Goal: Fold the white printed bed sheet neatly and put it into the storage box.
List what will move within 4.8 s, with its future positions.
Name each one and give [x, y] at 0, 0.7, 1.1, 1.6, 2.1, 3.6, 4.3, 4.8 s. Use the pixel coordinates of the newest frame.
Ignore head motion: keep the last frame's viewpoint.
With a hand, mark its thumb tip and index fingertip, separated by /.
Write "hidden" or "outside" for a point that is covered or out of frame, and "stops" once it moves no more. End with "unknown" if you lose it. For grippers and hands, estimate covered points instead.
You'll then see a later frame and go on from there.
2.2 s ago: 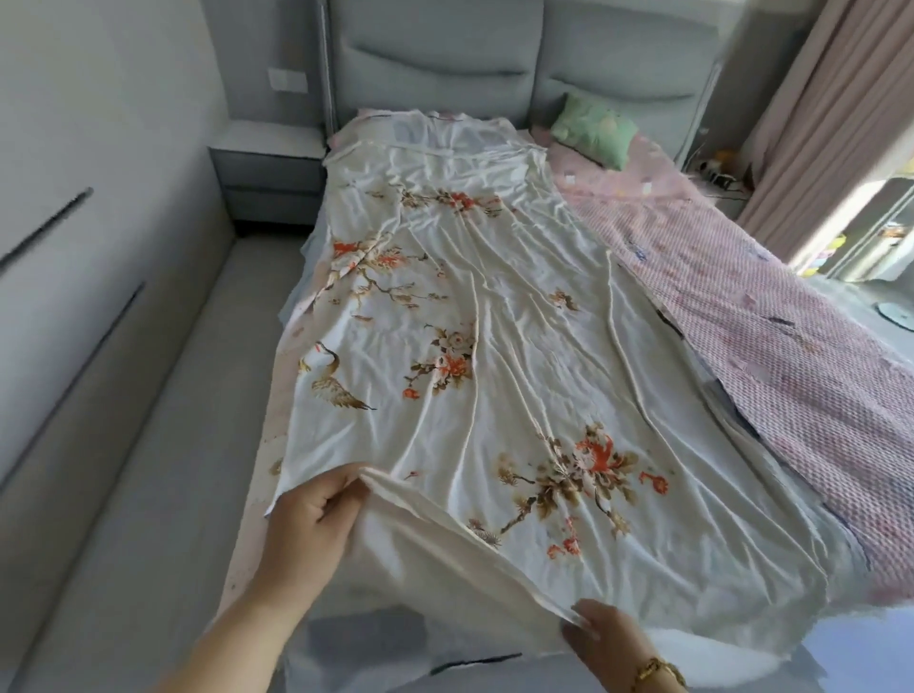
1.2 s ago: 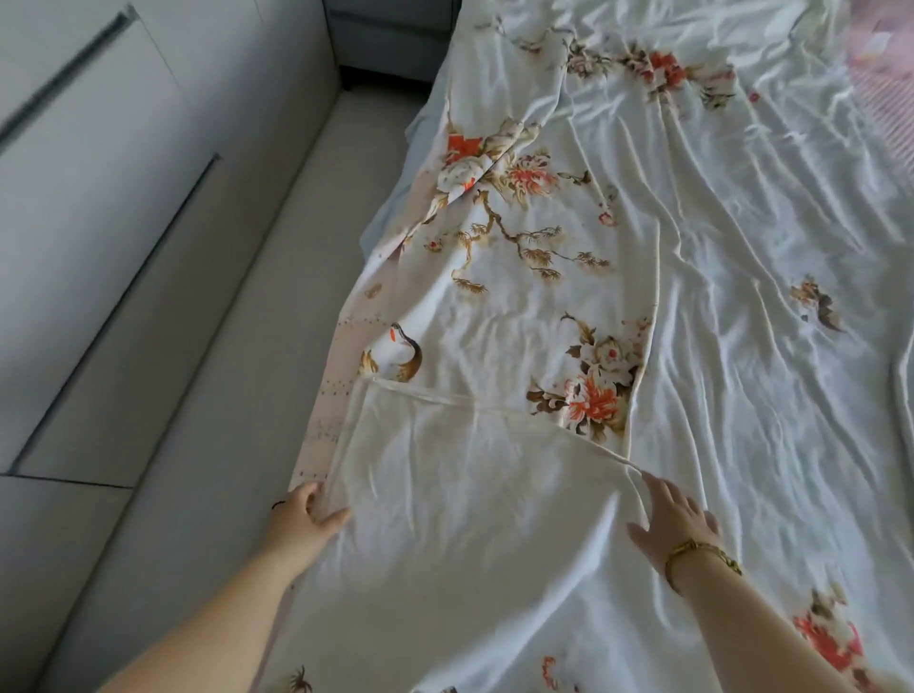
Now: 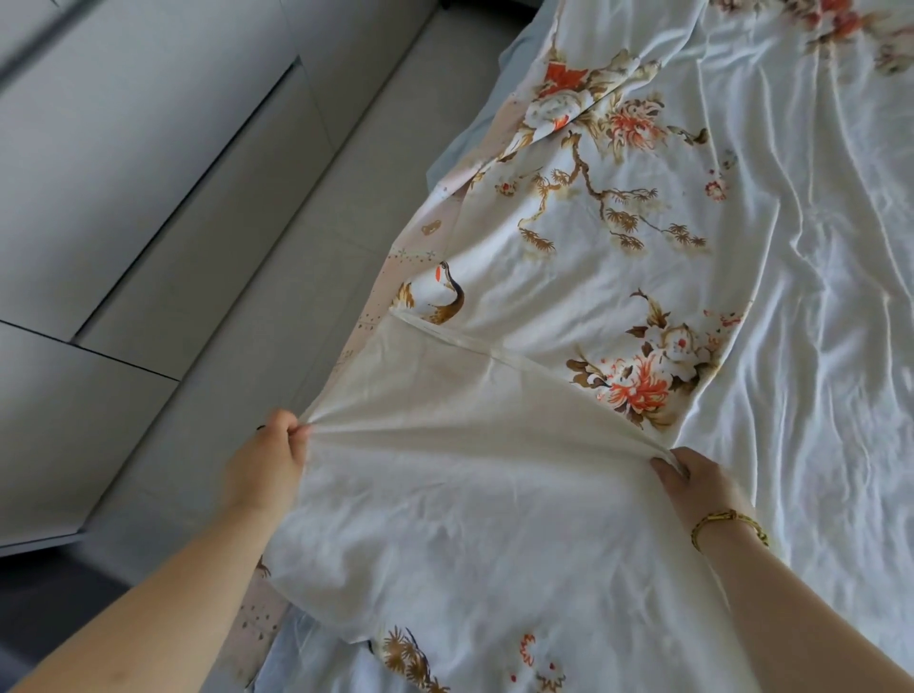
white floral printed bed sheet: [628, 357] [771, 426] outside outside outside outside outside outside
left hand: [295, 422]/[289, 437] [647, 600]/[657, 543] outside outside/[860, 647] outside/[902, 641] outside outside outside
right hand: [653, 454]/[654, 463] outside outside outside outside outside outside outside

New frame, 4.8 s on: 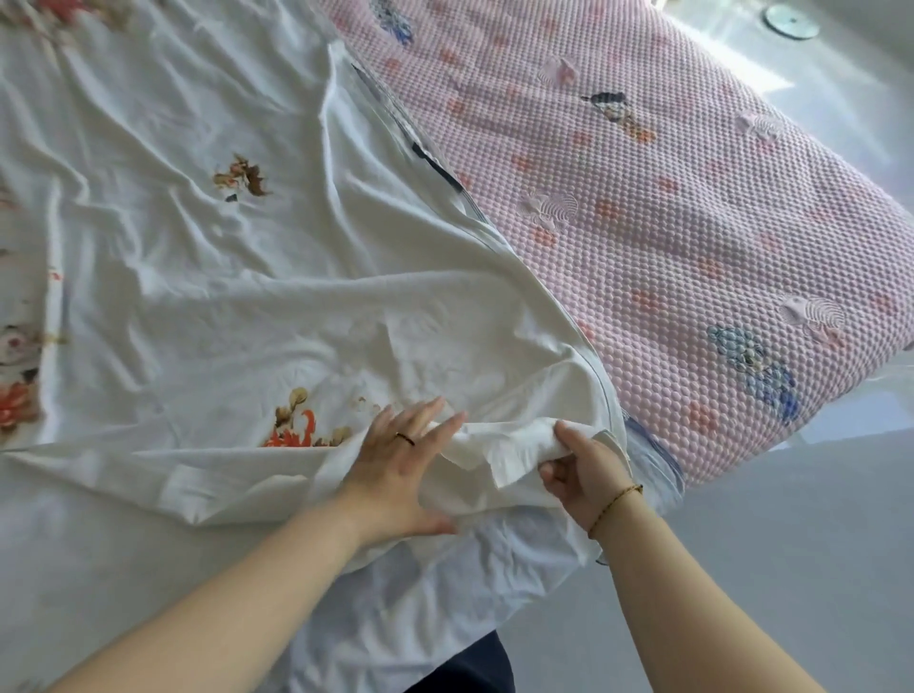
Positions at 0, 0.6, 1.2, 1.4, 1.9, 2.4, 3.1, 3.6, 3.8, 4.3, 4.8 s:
white floral printed bed sheet: [257, 321] [219, 234] [272, 129] [288, 114] [403, 102] [377, 153] [388, 170] [379, 212] [364, 235] [257, 242] [119, 354]
left hand: [467, 523]/[471, 394] [441, 286]/[453, 296] [413, 134]/[426, 150] [426, 92]/[415, 104] [537, 114]/[538, 120] [495, 184]/[498, 187] [549, 152]/[536, 163] [488, 259]/[437, 270] [488, 286]/[433, 291] [338, 389]/[288, 384] [69, 530]/[29, 540]
right hand: [549, 426]/[542, 437] [556, 400]/[593, 374] [606, 339]/[607, 341] [613, 304]/[625, 295] [671, 280]/[706, 298] [564, 227]/[566, 230] [576, 186]/[576, 194] [593, 283]/[593, 279] [613, 292]/[618, 293] [471, 323]/[458, 275] [204, 357]/[230, 352]

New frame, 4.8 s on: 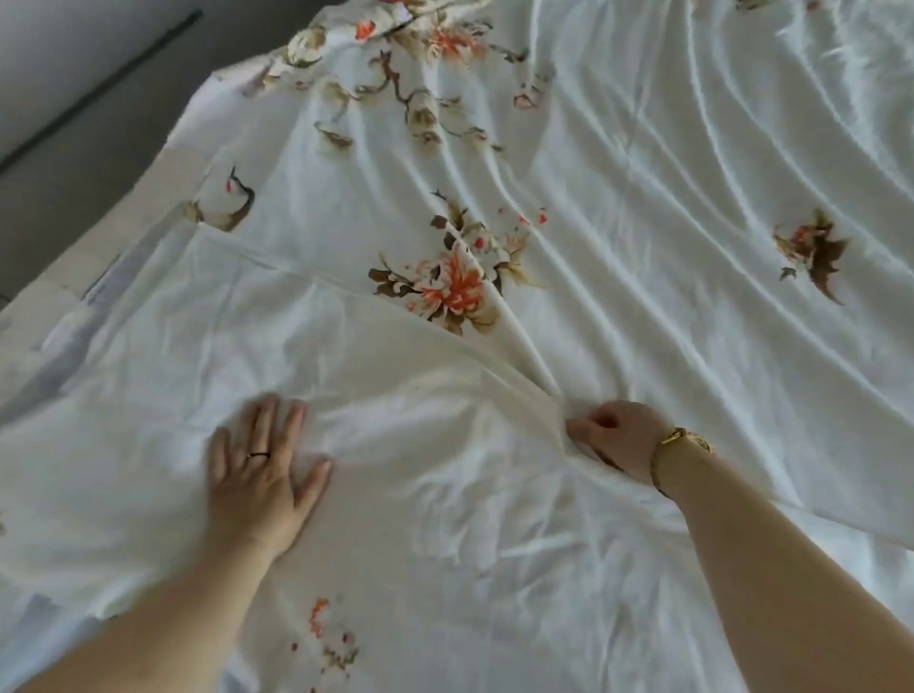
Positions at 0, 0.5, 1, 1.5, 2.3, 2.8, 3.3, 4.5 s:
white floral printed bed sheet: [500, 343] [445, 344] [424, 330] [411, 309] [237, 286] [172, 247] [187, 274] [276, 390]
left hand: [323, 455]/[295, 415] [320, 453]/[295, 404] [308, 430]/[292, 400] [298, 444]/[301, 413] [28, 490]/outside [47, 472]/[28, 475] [38, 465]/[35, 472] outside
right hand: [561, 422]/[594, 451] [520, 435]/[543, 441] [401, 430]/[415, 382] [388, 412]/[415, 359] [133, 281]/[199, 288] [158, 237]/[180, 262] [127, 331]/[132, 333] outside

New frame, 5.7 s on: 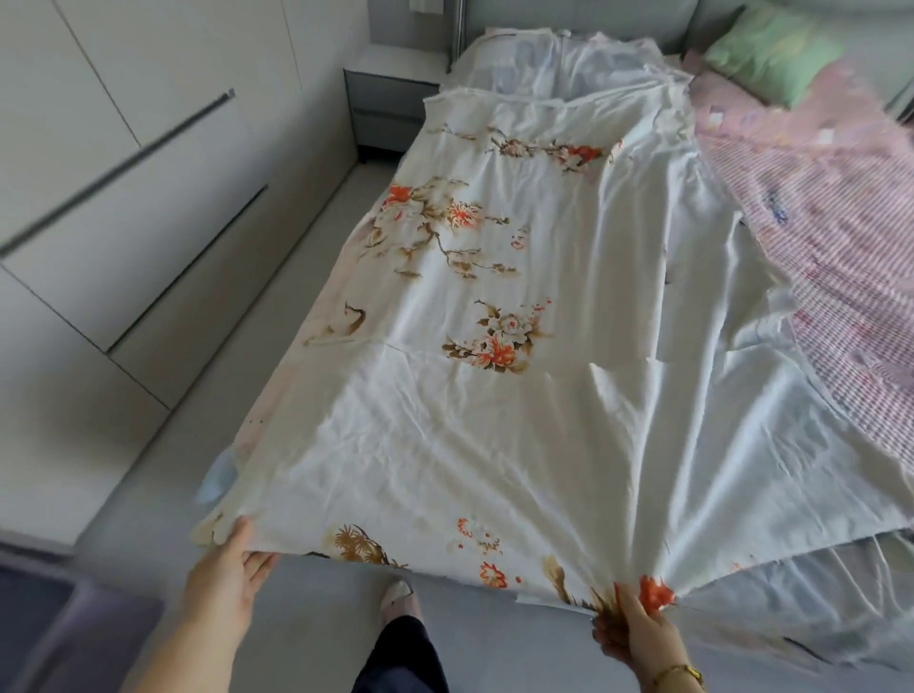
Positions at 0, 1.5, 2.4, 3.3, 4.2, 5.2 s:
white floral printed bed sheet: [543, 350] [525, 210] [611, 227] [686, 259] [660, 252] [700, 233]
left hand: [248, 513]/[250, 504] [380, 228]/[371, 227] [652, 319]/[644, 316] [772, 381]/[753, 395] [717, 318]/[707, 313] [715, 252]/[716, 243]
right hand: [617, 581]/[624, 574] [573, 251]/[573, 247] [781, 359]/[763, 353] [819, 367]/[794, 362] [772, 375]/[750, 352] [865, 340]/[875, 347]

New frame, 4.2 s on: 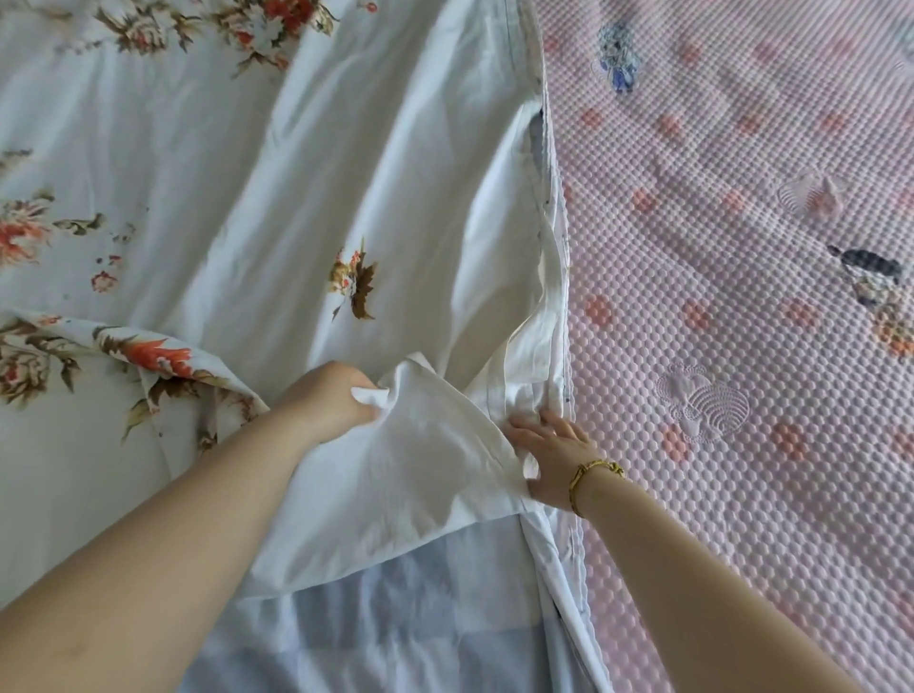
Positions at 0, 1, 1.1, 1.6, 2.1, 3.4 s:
white floral printed bed sheet: [286, 272] [293, 251] [336, 253] [439, 271] [445, 275] [423, 269]
left hand: [392, 405]/[369, 400] [315, 304]/[318, 280] [421, 283]/[417, 261] [577, 359]/[547, 333] [557, 332]/[527, 346] [463, 283]/[432, 282]
right hand: [509, 476]/[495, 417] [630, 446]/[631, 482] [714, 472]/[739, 524] [702, 466]/[724, 454] [639, 309]/[648, 331] [673, 282]/[680, 254]

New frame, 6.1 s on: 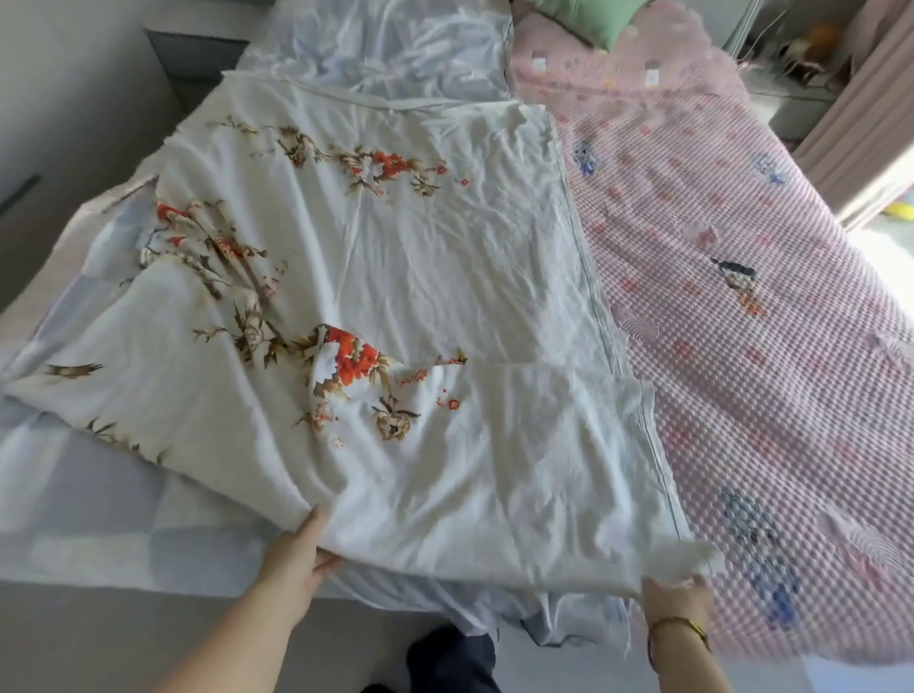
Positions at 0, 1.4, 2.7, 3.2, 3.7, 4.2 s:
white floral printed bed sheet: [393, 336] [300, 303] [83, 374] [81, 241] [184, 205] [239, 239]
left hand: [325, 504]/[329, 503] [72, 358]/[83, 370] outside outside outside [8, 377]/outside
right hand: [649, 592]/[679, 588] [243, 492]/[244, 487] [155, 575]/[132, 540] [196, 338]/[196, 320] [251, 250]/[275, 231] [238, 346]/[267, 313]

